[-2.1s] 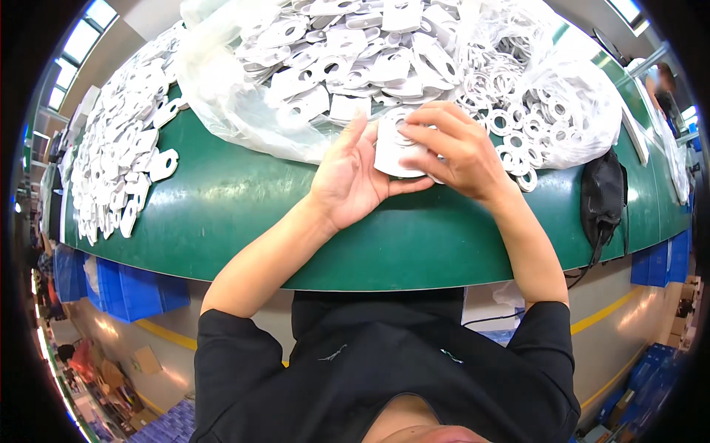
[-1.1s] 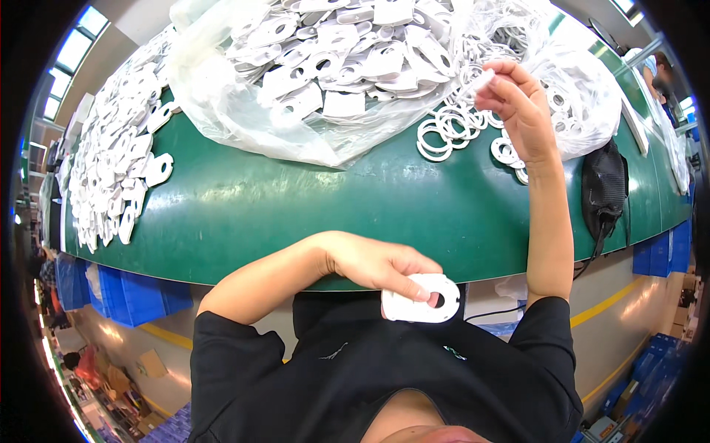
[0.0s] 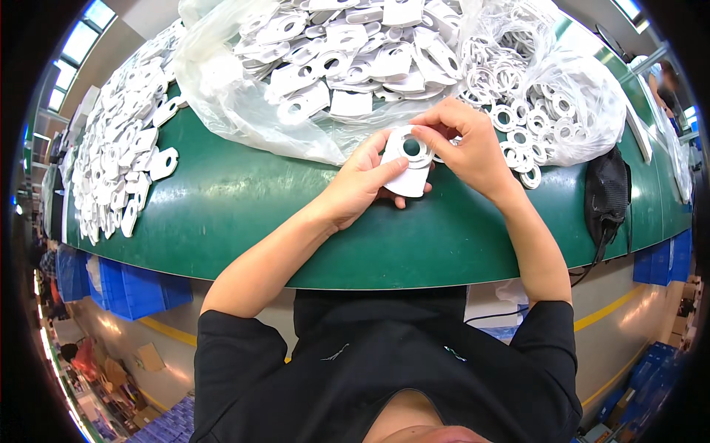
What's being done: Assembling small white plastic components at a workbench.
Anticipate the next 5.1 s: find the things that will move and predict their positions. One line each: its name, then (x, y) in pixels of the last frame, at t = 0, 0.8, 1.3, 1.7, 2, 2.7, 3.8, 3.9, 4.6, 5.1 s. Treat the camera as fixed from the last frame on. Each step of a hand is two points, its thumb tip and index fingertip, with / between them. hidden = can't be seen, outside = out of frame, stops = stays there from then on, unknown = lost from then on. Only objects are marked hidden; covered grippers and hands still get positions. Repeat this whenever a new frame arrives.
white plastic plate with hole: (408, 165) (402, 190) (418, 163) (422, 167) (415, 171) (411, 158) hidden hidden hidden hidden
white plastic washer: (413, 147) (411, 171) (406, 159) (409, 162) (401, 164) (411, 140) hidden hidden hidden hidden
thin white plastic ring: (416, 152) (414, 175) (406, 162) (409, 166) (401, 168) (412, 142) hidden hidden hidden hidden
white plastic washer: hidden hidden hidden hidden hidden hidden (502, 121) (501, 126) (427, 132) (387, 133)
left hand: (407, 160)/(414, 139) (399, 152)/(398, 167) (389, 137)/(402, 148) (397, 144)/(401, 164) (393, 142)/(386, 155) (399, 174)/(404, 173) (302, 32)/(298, 15) (305, 36)/(297, 19) (374, 101)/(404, 120) (393, 130)/(401, 130)
right hand: (420, 133)/(417, 123) (414, 146)/(415, 144) (413, 135)/(413, 137) (415, 141)/(415, 141) (407, 148)/(414, 147) (427, 139)/(423, 135) (506, 123)/(515, 117) (510, 125)/(517, 121) (437, 127)/(432, 114) (486, 124)/(491, 116)

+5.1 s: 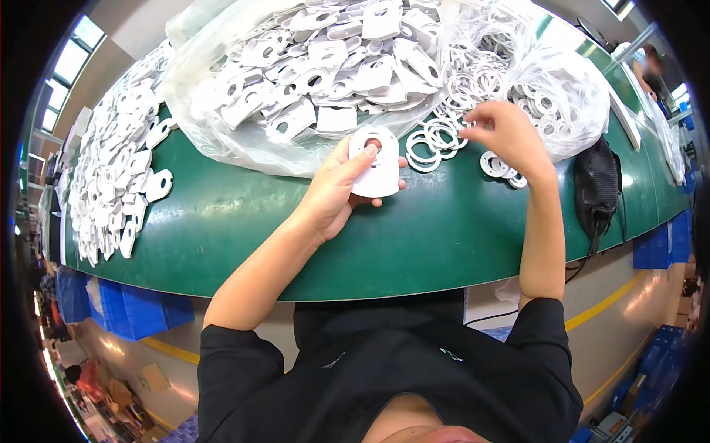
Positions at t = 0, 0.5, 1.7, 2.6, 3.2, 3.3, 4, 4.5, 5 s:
white plastic plate with hole: (374, 164) (384, 162) (386, 162) (392, 201) (402, 171) (403, 175) (399, 163) (275, 102) hidden
white plastic washer: (373, 146) (384, 145) (388, 145) (401, 180) (393, 169) (390, 170) (395, 151) hidden hidden
thin white plastic ring: hidden (471, 88) (390, 148) (403, 183) (394, 172) (390, 173) (395, 153) hidden hidden
left hand: (378, 143)/(386, 142) (390, 174)/(392, 142) (385, 163)/(393, 140) (387, 163)/(383, 173) (379, 149)/(390, 163) (381, 152)/(385, 169) (402, 181)/(388, 154) (271, 102)/(275, 102) (208, 77)/(205, 72)
right hand: (470, 129)/(474, 121) (480, 88)/(472, 89) (418, 161)/(405, 155) (403, 156)/(406, 157) (399, 148)/(394, 145) (397, 152)/(394, 149) (390, 155)/(405, 151) (464, 100)/(466, 100) (504, 119)/(514, 107)

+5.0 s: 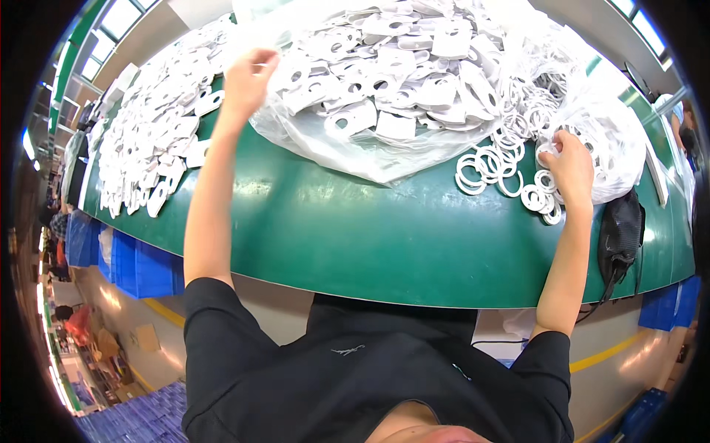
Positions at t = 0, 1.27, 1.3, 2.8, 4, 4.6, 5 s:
white plastic plate with hole: hidden (418, 179) (419, 177) (444, 198) (448, 165) (456, 195) (448, 209)
white plastic washer: (547, 153) (422, 161) (420, 160) (452, 180) (444, 149) (450, 188) (436, 195)
thin white plastic ring: hidden hidden hidden (454, 184) (446, 151) (452, 191) (438, 198)
left hand: (272, 57)/(268, 52) (418, 160)/(415, 147) (416, 161)/(414, 146) (448, 192)/(454, 164) (430, 157)/(434, 157) (442, 172)/(441, 182) (437, 169)/(426, 175)
right hand: (547, 155)/(558, 145) (450, 174)/(451, 159) (463, 162)/(464, 147) (456, 171)/(444, 158) (466, 144)/(454, 143) (455, 165)/(448, 165) (445, 175)/(445, 175)

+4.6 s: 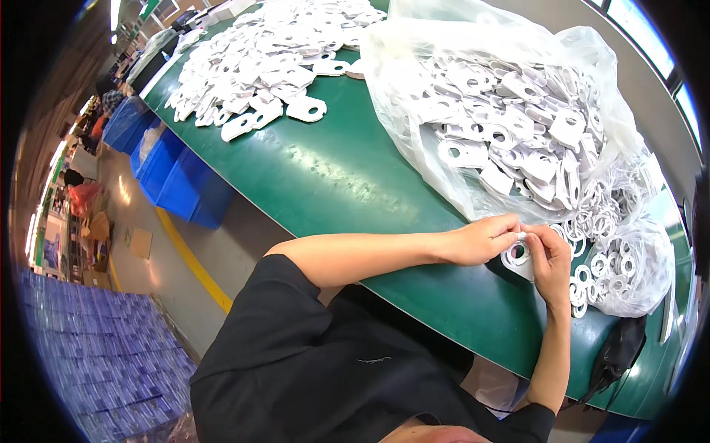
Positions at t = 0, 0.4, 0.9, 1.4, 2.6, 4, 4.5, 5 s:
white plastic plate with hole: (519, 259) (507, 268) (523, 240) (459, 130) hidden hidden hidden hidden
white plastic washer: (517, 251) (504, 252) (528, 231) hidden hidden hidden hidden hidden
thin white plastic ring: (517, 255) (504, 256) (529, 230) hidden hidden hidden hidden hidden
white plastic plate with hole: hidden hidden hidden hidden hidden (508, 237) (506, 240) (504, 222)
white plastic washer: hidden hidden hidden hidden hidden (558, 227) (514, 227) (511, 210)
left hand: (518, 235)/(512, 243) (516, 231)/(503, 231) (512, 251)/(509, 228) (447, 128)/(444, 124) (439, 133)/(450, 95) (518, 225)/(521, 231) (517, 222)/(523, 229) (508, 208)/(518, 209)
right hand: (530, 235)/(523, 231) (518, 239)/(517, 239) (538, 223)/(539, 229) (530, 231)/(522, 229) (576, 236)/(582, 228) (565, 225)/(559, 214) (536, 225)/(541, 218) (562, 241)/(564, 241)

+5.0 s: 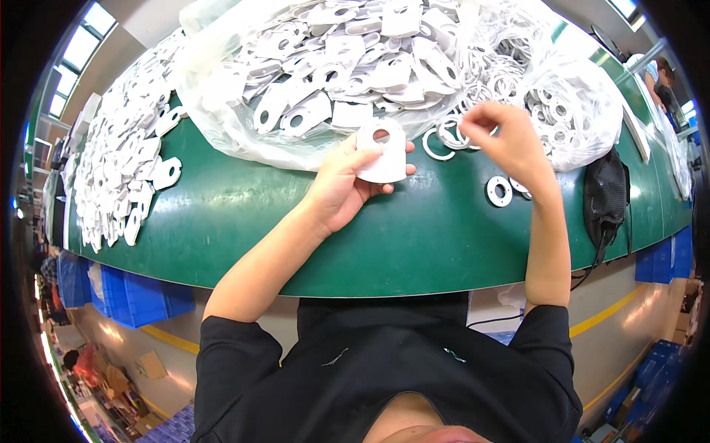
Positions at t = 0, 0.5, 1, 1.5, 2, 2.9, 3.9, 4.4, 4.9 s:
white plastic plate with hole: (382, 153) (402, 163) (404, 166) (405, 179) (401, 155) (410, 159) (168, 58) hidden hidden
white plastic washer: (382, 136) (403, 147) (405, 149) (412, 166) (396, 135) (396, 149) hidden hidden hidden
thin white plastic ring: (454, 133) (411, 150) (410, 152) (416, 168) (399, 137) (398, 151) hidden hidden hidden
white plastic plate with hole: (271, 107) (271, 107) (271, 107) (271, 107) (271, 107) (271, 107) (271, 107) (271, 107) (254, 96)
left hand: (374, 138)/(392, 130) (410, 176)/(412, 140) (402, 158)/(415, 143) (413, 180)/(414, 156) (389, 145)/(397, 146) (399, 152)/(391, 142) (159, 65)/(169, 63) (174, 75)/(150, 69) (268, 114)/(263, 98)
right hand: (462, 131)/(466, 129) (423, 131)/(418, 132) (417, 136)/(419, 139) (415, 146)/(409, 144) (420, 122)/(408, 132) (408, 141)/(405, 138) (420, 140)/(416, 135) (448, 148)/(446, 134) (494, 177)/(490, 156)

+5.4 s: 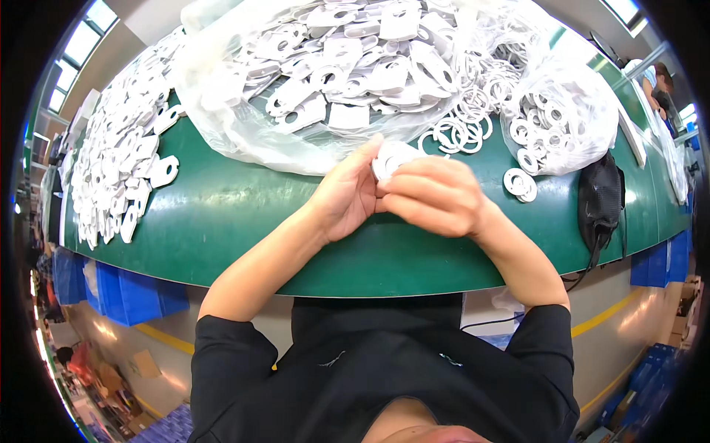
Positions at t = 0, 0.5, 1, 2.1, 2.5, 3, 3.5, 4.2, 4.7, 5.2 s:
white plastic plate with hole: (399, 158) (375, 158) (356, 161) (382, 162) (381, 165) (392, 184) (389, 199) (403, 180) (402, 188) (398, 158)
white plastic washer: (390, 166) (353, 165) (356, 146) (382, 147) (383, 150) (401, 170) (396, 183) (391, 172) (390, 179) (395, 143)
thin white plastic ring: hidden (431, 141) (442, 120) (386, 149) (387, 152) (404, 172) (400, 186) (392, 176) (390, 183) (396, 145)
left hand: (384, 145)/(400, 154) (353, 133)/(371, 140) (355, 137)/(361, 144) (375, 172)/(389, 142) (381, 160)/(390, 144) (400, 180)/(398, 164) (385, 167)/(376, 181) (379, 155)/(387, 174) (381, 161)/(377, 178) (401, 177)/(385, 152)
right hand: (404, 201)/(396, 193) (424, 144)/(432, 138) (458, 122)/(452, 123) (419, 168)/(397, 151) (418, 173)/(394, 157) (409, 150)/(399, 143) (398, 156)/(401, 154) (399, 154)/(389, 151) (397, 160)/(392, 157) (407, 134)/(406, 150)

